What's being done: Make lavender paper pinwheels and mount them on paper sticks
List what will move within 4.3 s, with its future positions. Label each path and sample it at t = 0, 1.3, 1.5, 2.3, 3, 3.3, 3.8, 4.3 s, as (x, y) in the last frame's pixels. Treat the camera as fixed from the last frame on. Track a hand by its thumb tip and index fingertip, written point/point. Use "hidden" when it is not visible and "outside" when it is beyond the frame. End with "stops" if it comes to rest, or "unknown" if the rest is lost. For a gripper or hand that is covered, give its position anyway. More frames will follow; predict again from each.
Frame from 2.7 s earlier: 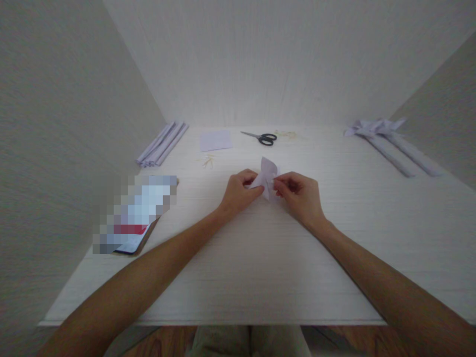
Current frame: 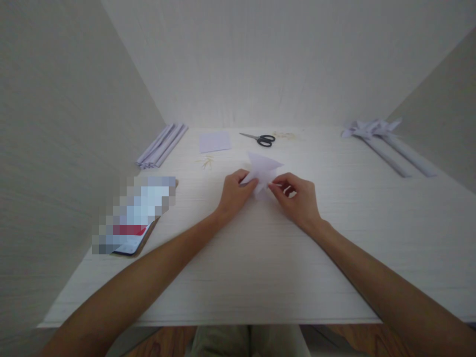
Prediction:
lavender paper pinwheel: (263, 174) (268, 172) (267, 173) (270, 176) (269, 176) (268, 176) (269, 179) (268, 183)
left hand: (256, 179)/(257, 183) (267, 180)/(264, 186) (264, 178)/(264, 186) (263, 183)/(263, 190) stops
right hand: (271, 186)/(273, 186) (271, 184)/(273, 188) (270, 184)/(271, 189) (268, 185)/(271, 189) (271, 186)/(270, 186) (270, 184)/(269, 188) (286, 173)/(290, 172) (279, 186)/(276, 190)

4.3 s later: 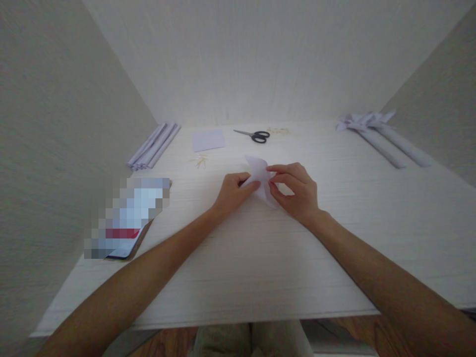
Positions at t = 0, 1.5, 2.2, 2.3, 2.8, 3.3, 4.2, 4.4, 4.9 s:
lavender paper pinwheel: (262, 179) (262, 180) (264, 185) (264, 184) (262, 183) (262, 185) (262, 185) (260, 180) (250, 170)
left hand: (259, 182)/(259, 189) (256, 182)/(259, 185) (263, 186)/(260, 195) (262, 185)/(260, 194) (262, 185)/(259, 195) (262, 185)/(258, 195) (262, 185)/(261, 193) (257, 182)/(258, 188) (245, 172)/(246, 175)
right hand: (273, 182)/(270, 187) (273, 178)/(271, 169) (274, 185)/(267, 187) (274, 188)/(268, 189) (273, 194)/(267, 196) (271, 195)/(265, 197) (270, 197)/(265, 198) (275, 183)/(270, 186) (276, 176)/(276, 172)

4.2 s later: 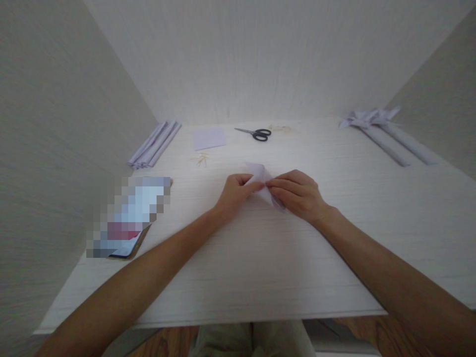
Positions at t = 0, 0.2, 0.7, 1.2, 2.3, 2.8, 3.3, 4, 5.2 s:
lavender paper pinwheel: (264, 183) (262, 178) (251, 168) (253, 169) (258, 175) stops
left hand: (264, 184)/(263, 191) (259, 180)/(259, 186) (246, 170)/(247, 173) (249, 173)/(251, 177) (254, 180)/(256, 184) (255, 181)/(257, 186) (255, 180)/(256, 186) (256, 182)/(258, 186) (258, 183)/(262, 187)
right hand: (272, 195)/(267, 197) (277, 181)/(271, 184) (277, 174)/(278, 170) (274, 178)/(276, 175) (268, 181)/(264, 182) (265, 182)/(264, 186) (266, 177)/(270, 188) stops

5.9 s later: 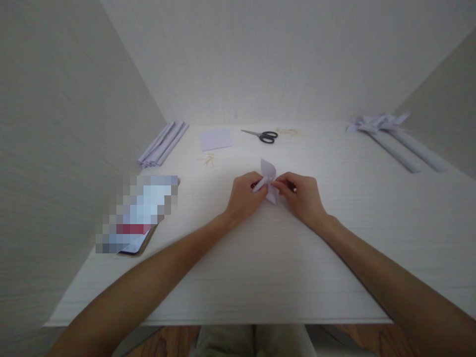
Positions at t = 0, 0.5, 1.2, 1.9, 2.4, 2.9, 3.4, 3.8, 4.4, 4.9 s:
left hand: (265, 185)/(268, 189) (262, 184)/(265, 187) (264, 184)/(266, 188) (264, 182)/(265, 188) (267, 181)/(271, 186) (268, 179)/(275, 171) (268, 181)/(274, 173) (267, 181)/(271, 180) (269, 187)/(269, 191) (270, 188)/(272, 194)

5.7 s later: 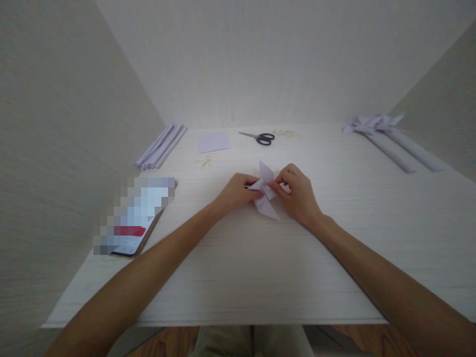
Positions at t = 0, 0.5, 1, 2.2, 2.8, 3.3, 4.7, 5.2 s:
lavender paper pinwheel: (265, 188) (265, 190) (264, 188) (273, 178) (271, 182) (269, 183) (267, 186) (267, 188)
left hand: (263, 194)/(268, 192) (264, 195)/(268, 195) (264, 195)/(268, 194) (271, 186)/(267, 169) (269, 189)/(265, 190) (265, 188)/(264, 190) (258, 177)/(265, 176) (251, 188)/(267, 189)
right hand: (271, 182)/(277, 189) (267, 186)/(271, 192) (268, 184)/(275, 189) (282, 171)/(286, 181) (277, 175)/(281, 182) (276, 176)/(279, 181) stops

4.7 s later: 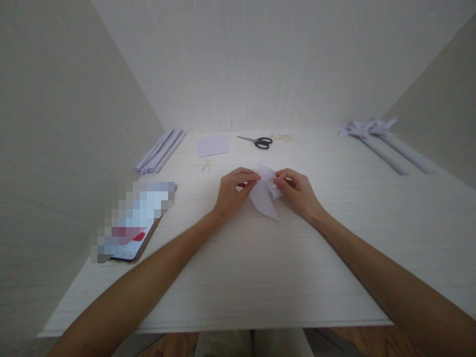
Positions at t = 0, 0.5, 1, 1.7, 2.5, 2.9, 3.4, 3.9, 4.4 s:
lavender paper pinwheel: (266, 189) (266, 191) (269, 180) (265, 172) (267, 178) (265, 180) (265, 191) (267, 192) (269, 193)
left hand: (257, 181)/(264, 180) (250, 192)/(266, 192) (243, 176)/(242, 170) (256, 185)/(259, 184) (263, 189)/(259, 193) (255, 183)/(256, 171) (258, 182)/(264, 179) (262, 187)/(265, 183) (264, 194)/(269, 188)
right hand: (273, 180)/(278, 186) (273, 182)/(277, 188) (282, 173)/(285, 180) (280, 177)/(285, 188) (274, 182)/(280, 190) (278, 178)/(284, 186) (274, 183)/(279, 189) stops

